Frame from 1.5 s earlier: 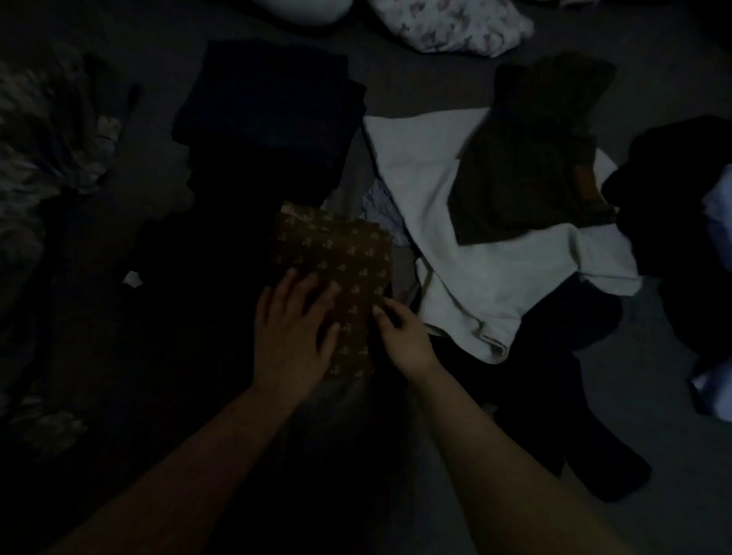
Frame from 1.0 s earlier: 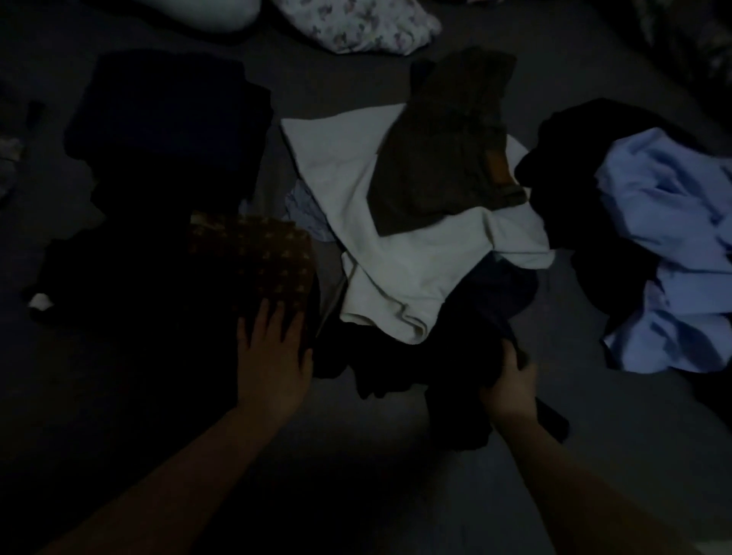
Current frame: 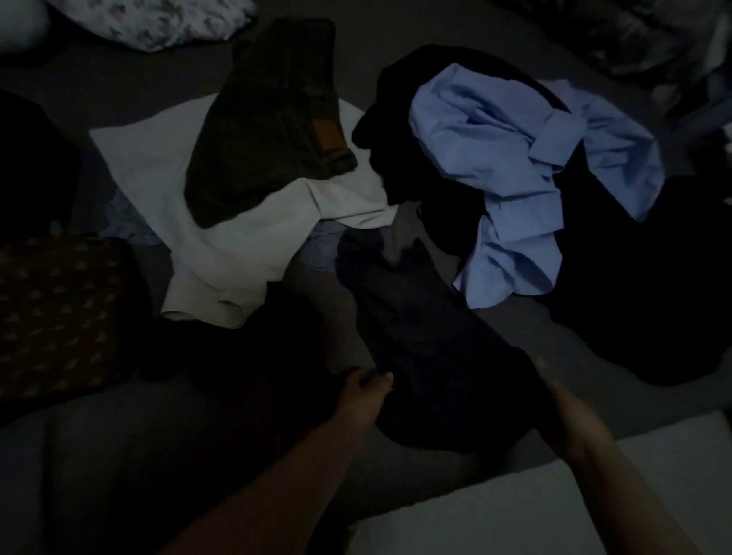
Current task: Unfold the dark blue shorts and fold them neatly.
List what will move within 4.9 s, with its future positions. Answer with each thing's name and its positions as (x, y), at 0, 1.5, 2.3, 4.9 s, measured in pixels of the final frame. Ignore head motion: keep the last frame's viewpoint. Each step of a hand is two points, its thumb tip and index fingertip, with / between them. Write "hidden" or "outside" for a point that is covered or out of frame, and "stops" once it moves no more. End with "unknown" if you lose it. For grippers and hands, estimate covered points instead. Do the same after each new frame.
dark blue shorts: (440, 360) (305, 391) (376, 376) (451, 357)
left hand: (392, 377)/(383, 377) (215, 441)/(225, 441) (408, 458)/(392, 463) (294, 332)/(304, 335)
right hand: (527, 363)/(511, 364) (467, 379)/(456, 393) (468, 399)/(469, 398) (609, 366)/(606, 372)

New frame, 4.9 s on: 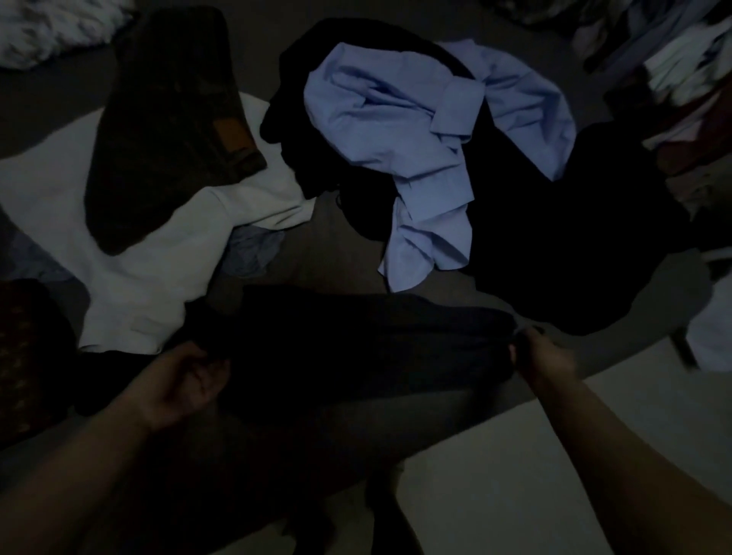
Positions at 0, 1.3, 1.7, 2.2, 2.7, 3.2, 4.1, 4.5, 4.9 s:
dark blue shorts: (360, 349) (384, 347) (389, 346) (339, 334) (364, 336) (361, 344) (312, 355) (70, 429) outside
left hand: (212, 347)/(223, 349) (282, 342)/(257, 338) (295, 307)/(284, 298) (328, 356)/(311, 349) (371, 390)/(372, 363) (381, 410)/(377, 376) (291, 357)/(287, 353) (58, 456)/(82, 428) outside
right hand: (522, 328)/(520, 334) (506, 339)/(515, 338) (508, 327)/(534, 329) (371, 347)/(382, 348) (431, 327)/(435, 328) (373, 329)/(382, 321) (322, 335)/(312, 339) (80, 375)/(87, 382) outside

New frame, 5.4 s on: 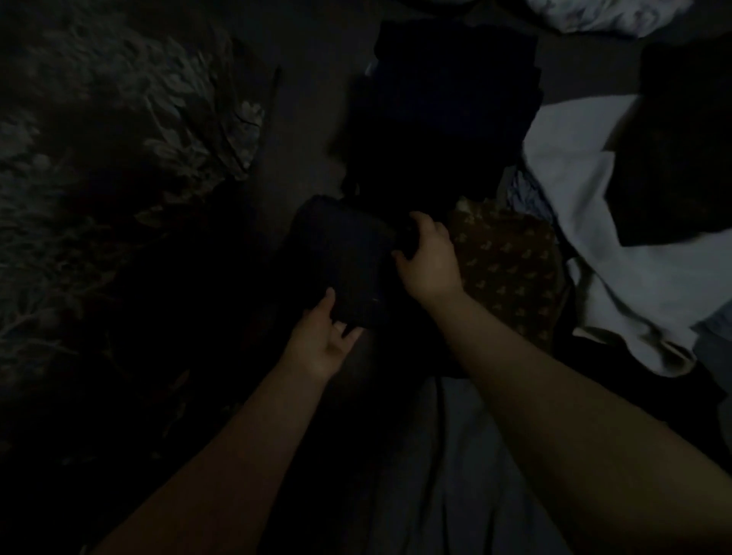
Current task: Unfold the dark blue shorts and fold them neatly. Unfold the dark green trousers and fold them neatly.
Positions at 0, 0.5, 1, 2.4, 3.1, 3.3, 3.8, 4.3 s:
dark green short trousers: (681, 149) (681, 149) (681, 149) (681, 149) (681, 149) (603, 266) outside outside
white garment: (629, 263) (629, 263) (629, 263) (691, 259) (687, 392) (657, 411) (517, 238) (517, 238)
left hand: (339, 289)/(344, 283) (360, 298)/(359, 295) (351, 300)/(357, 299) (717, 344)/(665, 338) (605, 541)/(584, 538) (588, 495)/(585, 491) (692, 427)/(684, 423) outside
right hand: (397, 247)/(411, 211) (400, 313)/(402, 303) (431, 291)/(430, 290) (718, 374)/(708, 394) outside/(715, 454) outside/(697, 331) outside outside

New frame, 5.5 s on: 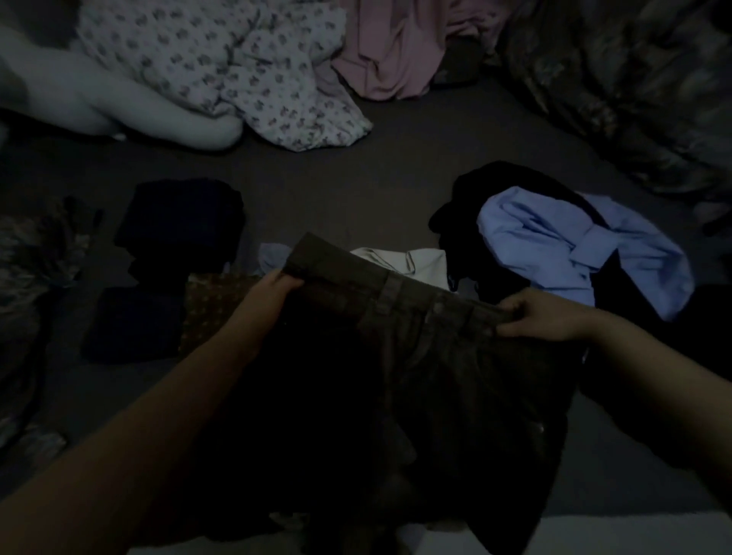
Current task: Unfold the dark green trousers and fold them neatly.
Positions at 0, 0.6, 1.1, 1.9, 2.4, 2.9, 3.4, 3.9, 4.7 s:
dark green short trousers: (395, 395) (404, 383) (398, 369) (347, 354) (345, 359) (361, 376) (374, 372) (416, 336) (405, 458)
left hand: (301, 281)/(309, 274) (349, 419)/(326, 391) (415, 448)/(402, 404) (328, 375)/(293, 367) (331, 362)/(297, 365) (300, 376)/(298, 372) (354, 341)/(349, 352) (370, 334)/(370, 330) (379, 433)/(343, 429)
right hand: (489, 333)/(497, 337) (488, 408)/(498, 413) (479, 373)/(476, 353) (383, 383)/(393, 379) (361, 384)/(382, 391) (405, 369)/(411, 382) (409, 364)/(414, 358) (465, 355)/(458, 356) (433, 455)/(443, 460)

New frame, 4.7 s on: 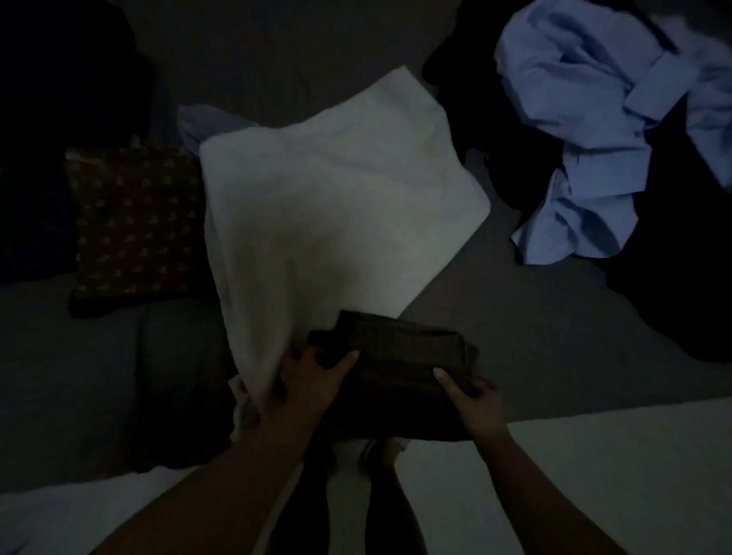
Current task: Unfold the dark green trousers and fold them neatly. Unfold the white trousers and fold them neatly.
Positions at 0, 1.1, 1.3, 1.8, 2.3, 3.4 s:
dark green short trousers: (395, 375) (2, 158) (65, 191) (96, 188) (88, 194) (129, 218)
left hand: (361, 347)/(318, 344) outside/(35, 155) (8, 195)/(33, 182) (84, 218)/(53, 176) (66, 223)/(51, 215) (122, 248)/(110, 218)
right hand: (430, 369)/(441, 371) outside/(10, 171) (65, 167)/(124, 136) (102, 248)/(113, 212) (111, 204)/(122, 171) (268, 237)/(283, 241)

